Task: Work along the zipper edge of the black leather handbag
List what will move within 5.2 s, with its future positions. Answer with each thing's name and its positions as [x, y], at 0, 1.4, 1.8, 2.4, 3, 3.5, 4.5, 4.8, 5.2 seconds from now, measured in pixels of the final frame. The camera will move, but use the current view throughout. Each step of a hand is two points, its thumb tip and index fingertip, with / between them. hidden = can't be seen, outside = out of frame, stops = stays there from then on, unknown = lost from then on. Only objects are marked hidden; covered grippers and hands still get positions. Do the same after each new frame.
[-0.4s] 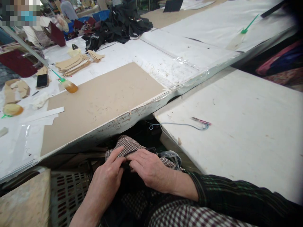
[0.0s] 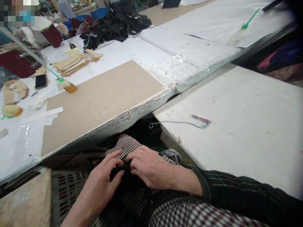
black leather handbag: [132, 185] [143, 192] [143, 190] [148, 186] [140, 203] [143, 201] [143, 189] [143, 189] [141, 194]
left hand: [121, 170]/[124, 167] [124, 182]/[127, 186] [124, 187]/[126, 193] [131, 181]/[133, 187] [128, 180]/[130, 185] [130, 182]/[130, 188] [131, 176]/[132, 174] [131, 177]/[133, 172] [132, 178]/[133, 175]

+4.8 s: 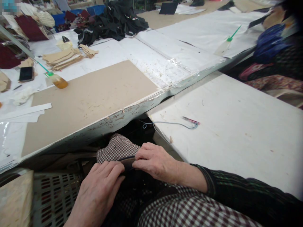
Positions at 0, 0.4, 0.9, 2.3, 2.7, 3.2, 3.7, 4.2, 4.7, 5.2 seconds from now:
black leather handbag: [134, 188] [131, 192] [137, 192] [133, 195] [133, 191] [134, 192] [133, 190] [134, 190] [132, 181] [130, 177]
left hand: [121, 175]/[124, 171] [123, 177]/[124, 173] [131, 175]/[129, 179] [125, 168]/[128, 172] [124, 169]/[126, 174] [125, 170]/[125, 176] [125, 165]/[124, 174] [123, 172]/[125, 180] [111, 172]/[113, 169] [116, 170]/[115, 170]
right hand: [137, 167]/[136, 167] [137, 173]/[134, 172] [140, 174]/[138, 173] [147, 186]/[143, 185] [142, 177]/[140, 169] [144, 177]/[142, 179] [143, 177]/[141, 178] [145, 174]/[143, 173] [142, 164]/[141, 163] [140, 165]/[140, 162]

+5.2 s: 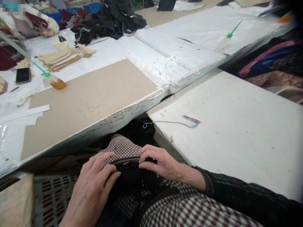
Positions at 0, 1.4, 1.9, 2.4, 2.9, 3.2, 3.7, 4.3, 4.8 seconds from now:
black leather handbag: [132, 180] [128, 185] [132, 187] [133, 186] [135, 188] [135, 186] [132, 182] [129, 179] [129, 178]
left hand: [117, 173]/[116, 172] [115, 175]/[115, 178] [117, 175]/[117, 180] [118, 176]/[119, 177] [120, 177]/[125, 179] [119, 176]/[120, 179] [117, 169]/[117, 170] [117, 164]/[111, 170] [117, 162]/[111, 169]
right hand: [141, 168]/[142, 164] [132, 171]/[130, 167] [134, 171]/[131, 166] [132, 172]/[131, 168] [132, 174]/[129, 171] [132, 174]/[129, 170] [134, 165]/[133, 163] [134, 160]/[132, 155] [134, 159]/[131, 158]

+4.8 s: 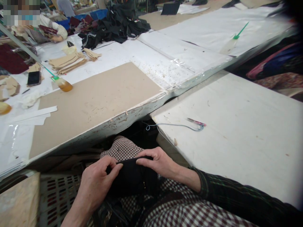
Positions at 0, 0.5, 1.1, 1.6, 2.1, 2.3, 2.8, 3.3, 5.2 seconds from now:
black leather handbag: [133, 180] [135, 185] [134, 188] [133, 182] [131, 185] [130, 187] [130, 203] [132, 204] outside
left hand: [121, 165]/[115, 171] [124, 167]/[124, 166] [116, 172]/[121, 172] [114, 172]/[116, 164] [112, 167]/[115, 169] [106, 172]/[110, 170] [96, 202]/[99, 188] [98, 212]/[101, 217] [90, 222]/[91, 216]
right hand: [137, 162]/[134, 161] [139, 165]/[135, 167] [136, 169]/[136, 173] [134, 168]/[124, 161] [117, 170]/[122, 168] [118, 170]/[123, 168] [106, 190]/[110, 183] [114, 179]/[110, 172] unknown

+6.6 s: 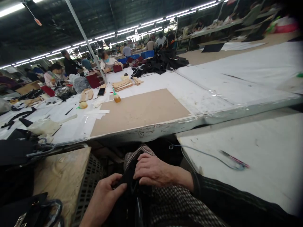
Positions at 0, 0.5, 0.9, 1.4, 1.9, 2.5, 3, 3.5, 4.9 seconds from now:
black leather handbag: [133, 189] [125, 195] [125, 191] [123, 191] [124, 194] [126, 194] [127, 193] [127, 191] [143, 178]
left hand: [127, 182]/[129, 179] [119, 191]/[115, 181] [115, 186]/[115, 182] [114, 188]/[115, 184] [115, 188]/[115, 184] [115, 188]/[116, 185] [117, 187]/[117, 181] [118, 191]/[119, 183] [131, 174]/[128, 175]
right hand: [142, 182]/[136, 180] [130, 168]/[132, 164] [130, 166]/[127, 160] [127, 165]/[127, 162] [129, 166]/[128, 164] [131, 169]/[130, 162] [129, 163]/[133, 161] [128, 164]/[130, 163] [162, 184]/[169, 177]

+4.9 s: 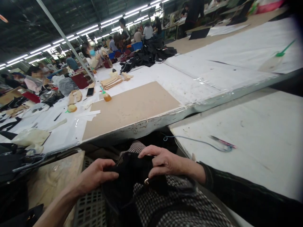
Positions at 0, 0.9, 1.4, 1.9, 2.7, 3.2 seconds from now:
black leather handbag: [133, 177] [137, 174] [142, 173] [142, 173] [139, 173] [141, 172]
left hand: [120, 175]/[119, 176] [125, 173]/[124, 164] [132, 164]/[126, 169] [131, 165]/[128, 170] [131, 165]/[126, 172] [132, 162]/[126, 169]
right hand: [151, 180]/[159, 171] [153, 164]/[150, 162] [155, 164]/[154, 165] [155, 161]/[156, 164] [151, 165]/[157, 165] [150, 161]/[150, 158]

